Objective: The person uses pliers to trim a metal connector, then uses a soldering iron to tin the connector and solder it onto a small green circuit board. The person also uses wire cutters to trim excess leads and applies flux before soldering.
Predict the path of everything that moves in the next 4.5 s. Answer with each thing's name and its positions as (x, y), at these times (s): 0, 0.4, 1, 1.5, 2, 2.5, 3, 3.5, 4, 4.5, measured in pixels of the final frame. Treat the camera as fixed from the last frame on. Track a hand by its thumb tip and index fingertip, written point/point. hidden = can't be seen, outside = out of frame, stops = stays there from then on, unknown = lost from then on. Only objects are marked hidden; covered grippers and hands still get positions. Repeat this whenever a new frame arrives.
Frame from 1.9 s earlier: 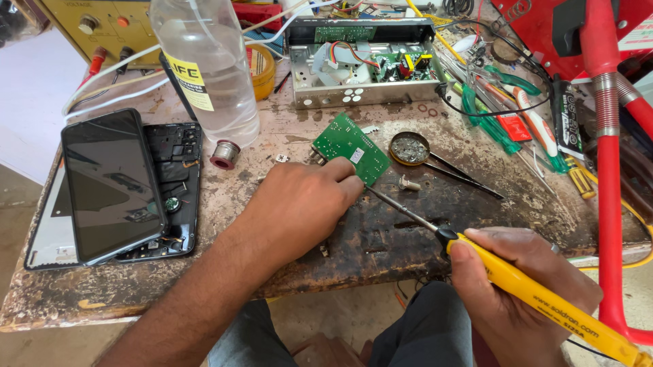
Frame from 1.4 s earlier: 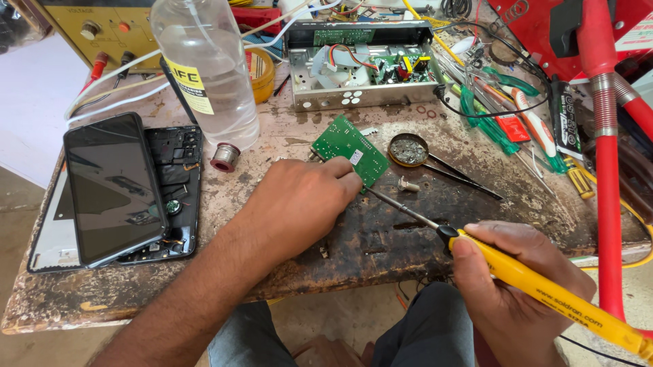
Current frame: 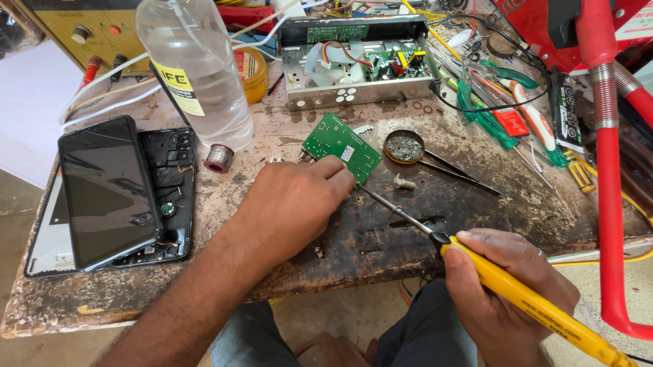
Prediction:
left hand: (325, 198)/(336, 186) (327, 197)/(336, 184) (344, 195)/(341, 186) (348, 195)/(339, 186) stops

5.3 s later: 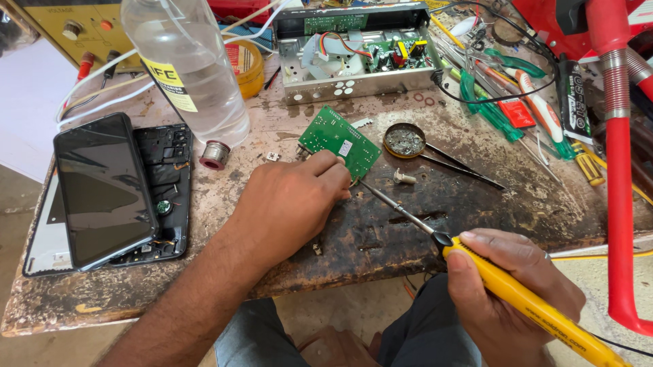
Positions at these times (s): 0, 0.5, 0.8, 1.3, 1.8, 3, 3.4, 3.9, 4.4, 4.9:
yellow soldering iron: (492, 276) (487, 272) (486, 274) (479, 272) (489, 269) (486, 263) (478, 260) (485, 260) (488, 259) (508, 262)
right hand: (457, 248)/(476, 237) (453, 244)/(471, 233) (451, 245)/(469, 234) (445, 247)/(464, 235) (452, 241)/(473, 231) (452, 236)/(468, 227) (443, 235)/(460, 226) (451, 234)/(465, 222) (452, 233)/(469, 223) (478, 238)/(494, 232)

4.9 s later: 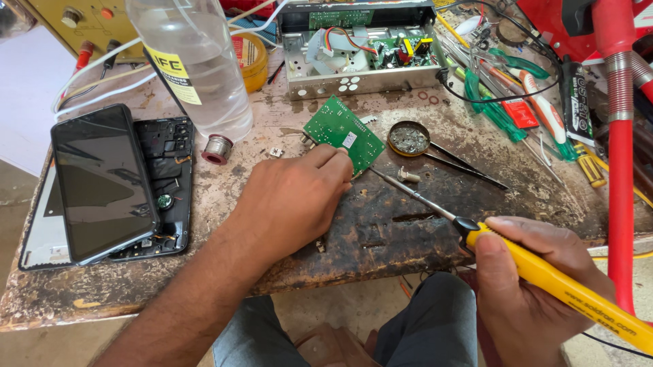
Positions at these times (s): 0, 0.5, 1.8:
yellow soldering iron: (520, 262) (499, 262) (492, 260)
right hand: (489, 238)/(506, 232) (464, 233)/(481, 227) (458, 233)/(476, 222)

